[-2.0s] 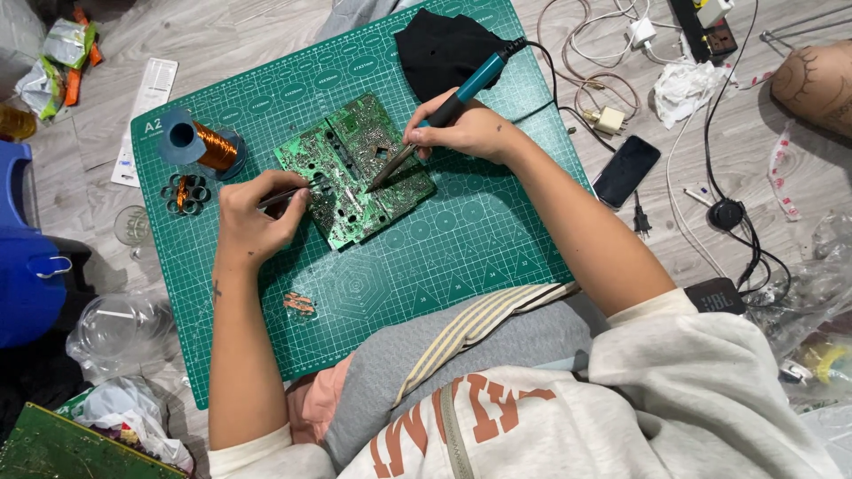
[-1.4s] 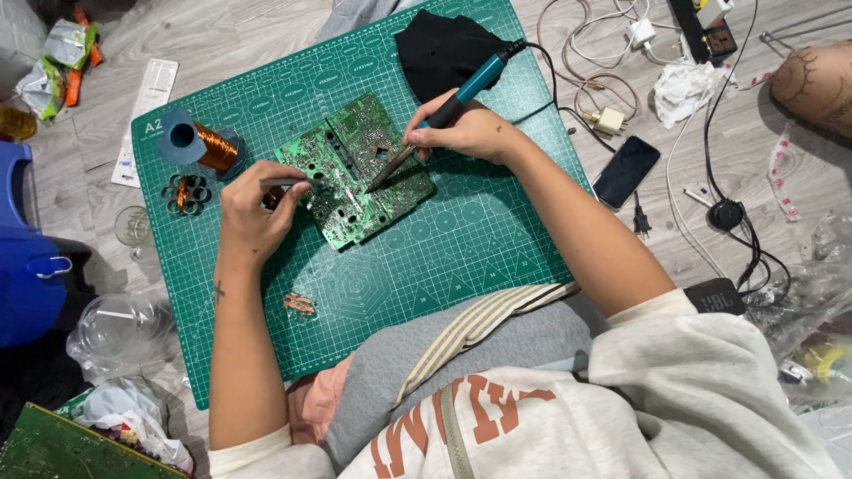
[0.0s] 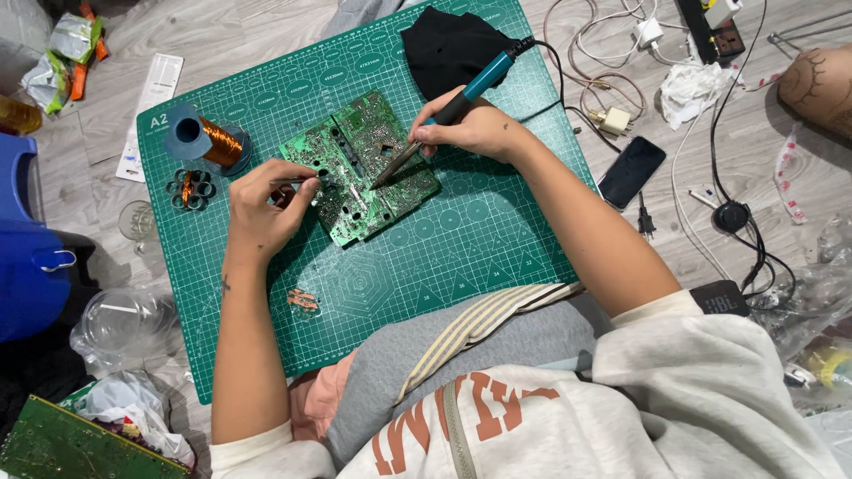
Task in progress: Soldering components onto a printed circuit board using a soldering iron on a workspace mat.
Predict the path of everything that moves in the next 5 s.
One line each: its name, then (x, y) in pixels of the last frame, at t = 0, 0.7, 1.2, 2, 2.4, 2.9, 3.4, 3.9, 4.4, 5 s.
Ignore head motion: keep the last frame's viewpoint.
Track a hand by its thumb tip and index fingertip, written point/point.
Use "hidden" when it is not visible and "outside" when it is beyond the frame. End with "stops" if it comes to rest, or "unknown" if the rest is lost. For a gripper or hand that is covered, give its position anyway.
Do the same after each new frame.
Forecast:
teal and black soldering iron: (454, 108) (453, 108) (452, 107) (453, 104) (452, 104) (454, 102) (454, 102) (462, 94) stops
dark metal tweezers: (293, 181) (289, 177) (290, 177) (290, 179) (290, 181) (294, 179) (300, 174) (306, 183) stops
left hand: (316, 182)/(313, 173) (304, 180)/(305, 170) (301, 181)/(302, 171) (302, 182)/(304, 172) (305, 186)/(310, 175) (305, 186)/(313, 177) (313, 184)/(321, 164) (316, 189)/(321, 174) (330, 198)/(326, 181) (331, 195)/(327, 180)
right hand: (417, 137)/(413, 139) (415, 136)/(410, 138) (415, 136)/(411, 138) (417, 134)/(411, 137) (416, 132)/(413, 137) (417, 131)/(411, 135) (419, 129)/(413, 133) (424, 119)/(416, 120) (429, 109)/(425, 123) (428, 111)/(425, 123)

